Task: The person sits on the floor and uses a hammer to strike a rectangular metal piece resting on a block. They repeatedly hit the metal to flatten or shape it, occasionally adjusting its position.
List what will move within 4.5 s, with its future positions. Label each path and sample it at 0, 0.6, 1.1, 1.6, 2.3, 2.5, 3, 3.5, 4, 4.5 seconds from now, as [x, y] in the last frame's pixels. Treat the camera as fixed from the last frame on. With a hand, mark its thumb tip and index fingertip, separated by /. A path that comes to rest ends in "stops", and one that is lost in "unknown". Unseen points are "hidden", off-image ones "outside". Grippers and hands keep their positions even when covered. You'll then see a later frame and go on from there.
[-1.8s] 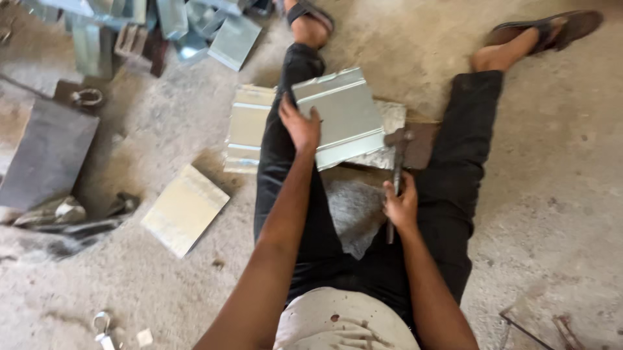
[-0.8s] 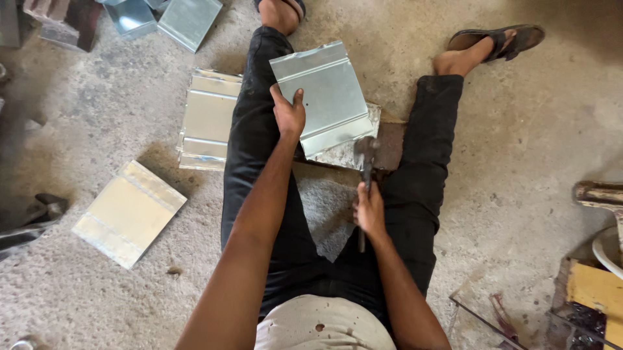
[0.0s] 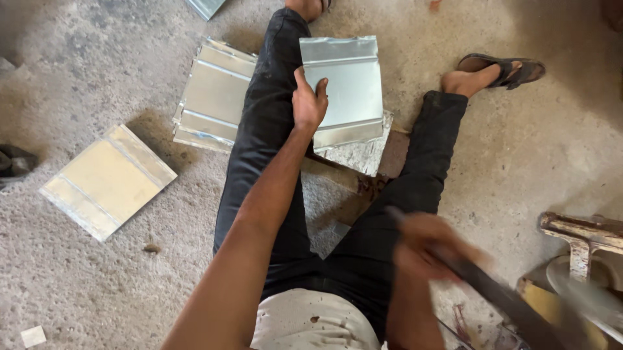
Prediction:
ball-peen hammer: [496, 292] [532, 301] [551, 251] [399, 165] [462, 176] [538, 242] [486, 189] [447, 177] [405, 175] [389, 170]
right hand: [414, 228]/[402, 212] [471, 271]/[466, 248] [503, 255]/[470, 236] [401, 197]/[389, 201] [447, 211]/[429, 205] [474, 238]/[458, 215] [450, 204]/[431, 202] [424, 195]/[409, 197] [397, 191]/[385, 198] [388, 189]/[377, 196]

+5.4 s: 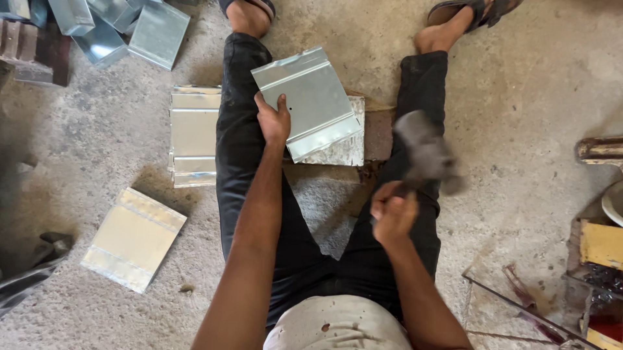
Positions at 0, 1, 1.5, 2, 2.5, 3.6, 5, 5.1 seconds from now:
grooved silver metal sheet: [307, 103] [312, 99] [308, 102] [307, 104] [308, 102] [306, 99] [332, 128] [331, 129]
ball-peen hammer: [416, 175] [426, 179] [384, 171] [365, 169] [364, 164] [336, 165] [394, 160] [394, 161]
left hand: [283, 96]/[265, 89] [287, 92]/[268, 85] [284, 96]/[264, 89] [283, 96]/[264, 90] [284, 95]/[266, 90] [279, 92]/[264, 86] [338, 90]/[349, 74] [340, 112]/[345, 86]
right hand: [390, 194]/[378, 190] [395, 204]/[383, 199] [374, 203]/[362, 206] [361, 201]/[351, 202] [366, 196]/[355, 203] [347, 180]/[348, 184] [399, 169]/[383, 178] [401, 171]/[385, 179]

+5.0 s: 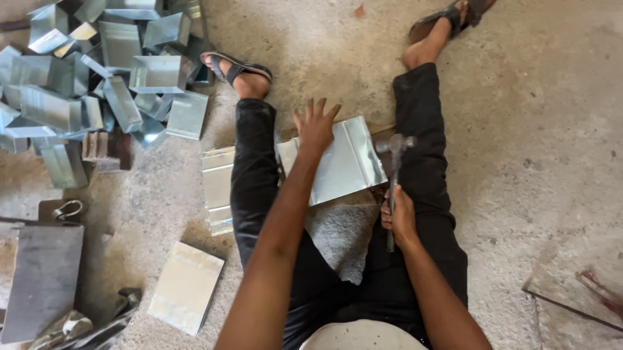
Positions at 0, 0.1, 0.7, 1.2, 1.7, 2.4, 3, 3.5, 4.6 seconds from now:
grooved silver metal sheet: [333, 160] [332, 161] [332, 157] [310, 151] [313, 142] [315, 141] [315, 135] stops
ball-peen hammer: [394, 179] [395, 180] [402, 179] [393, 184] [390, 181] [358, 191] [355, 190] [347, 199] [495, 239]
left hand: [331, 127]/[338, 111] [337, 146]/[335, 122] [313, 175]/[281, 156] [292, 178]/[272, 179] [299, 165]/[283, 164] [292, 142]/[281, 139] [300, 138]/[287, 134] stops
right hand: [401, 187]/[389, 198] [403, 188]/[390, 199] [412, 178]/[394, 190] [399, 184]/[388, 197] [391, 184]/[387, 196] [363, 204]/[364, 215] [364, 220]/[362, 228] [353, 218]/[359, 221] [439, 230]/[419, 209]

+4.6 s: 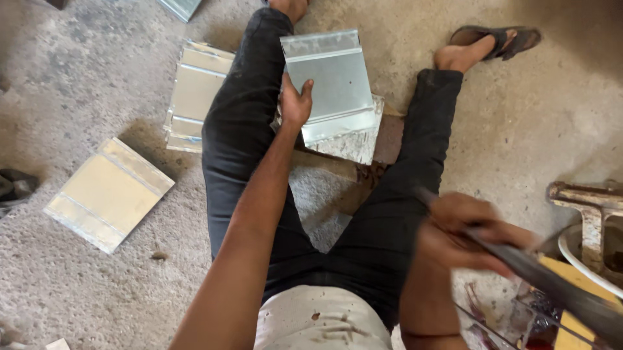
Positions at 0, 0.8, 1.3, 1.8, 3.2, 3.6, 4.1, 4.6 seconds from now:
ball-peen hammer: [531, 269] [375, 170] [531, 282] [548, 230] [419, 166] [552, 211] [439, 158] [379, 153]
left hand: [311, 81]/[294, 72] [308, 83]/[291, 75] [304, 82]/[282, 70] [302, 85]/[289, 79] [300, 88]/[287, 82] [308, 83]/[289, 73] stops
right hand: [475, 244]/[453, 216] [383, 199]/[373, 201] [453, 234]/[429, 216] [495, 246]/[464, 221] [407, 192]/[392, 196] [497, 232]/[470, 216] [426, 211]/[406, 210] [381, 193]/[369, 200]

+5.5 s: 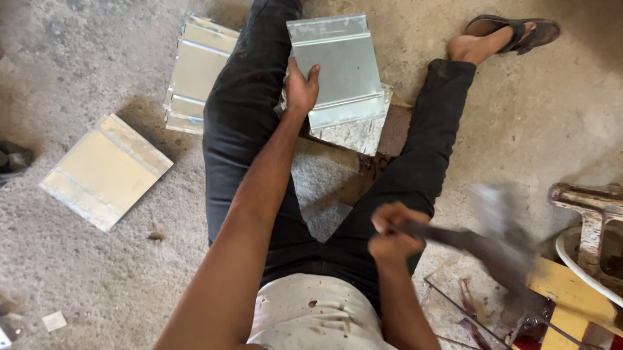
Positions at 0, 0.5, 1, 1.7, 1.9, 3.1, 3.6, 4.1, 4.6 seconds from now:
grooved silver metal sheet: [336, 72] [338, 74] [338, 72] [334, 73] [333, 73] [351, 62] [335, 93] [323, 113] [325, 114]
ball-peen hammer: [465, 241] [477, 210] [419, 166] [357, 158] [388, 159] [398, 148] [406, 149] [401, 155] [376, 141]
left hand: [318, 66]/[302, 56] [318, 69]/[304, 57] [319, 69]/[302, 57] [316, 67]/[298, 55] [314, 69]/[295, 60] [320, 96]/[321, 78] [330, 129]/[336, 98] [285, 99]/[274, 65] [307, 98]/[276, 83]
right hand: [398, 231]/[388, 220] [415, 234]/[397, 218] [392, 212]/[377, 208] [356, 185]/[355, 188] [378, 188]/[372, 195] [408, 170]/[379, 174] [410, 172]/[382, 174] [388, 174]/[378, 185] [371, 163]/[368, 166]

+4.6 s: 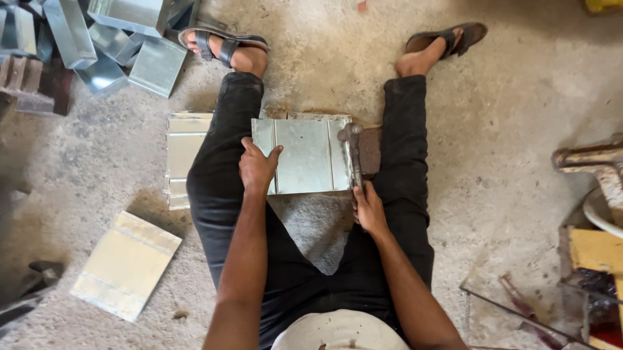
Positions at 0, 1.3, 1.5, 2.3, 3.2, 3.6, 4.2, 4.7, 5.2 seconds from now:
grooved silver metal sheet: [302, 156] [292, 158] [292, 156] [291, 152] [284, 147] [284, 142] [279, 141] stops
ball-peen hammer: [354, 165] [349, 153] [390, 123] [347, 155] [387, 152] [397, 148] [378, 162] [355, 171] [353, 169]
left hand: [281, 147]/[252, 143] [272, 151]/[242, 151] [271, 151]/[242, 149] [267, 148]/[240, 142] [261, 144]/[235, 139] [260, 140]/[233, 136] [256, 140]/[230, 137] [256, 137]/[228, 133] [257, 141]/[225, 131]
right hand: [356, 186]/[355, 190] [358, 163]/[356, 168] [389, 160]/[380, 175] [361, 173]/[359, 188] [374, 179]/[366, 189] [383, 181]/[373, 189] [372, 189]/[363, 194] [361, 195]/[358, 203] [361, 193]/[358, 204]

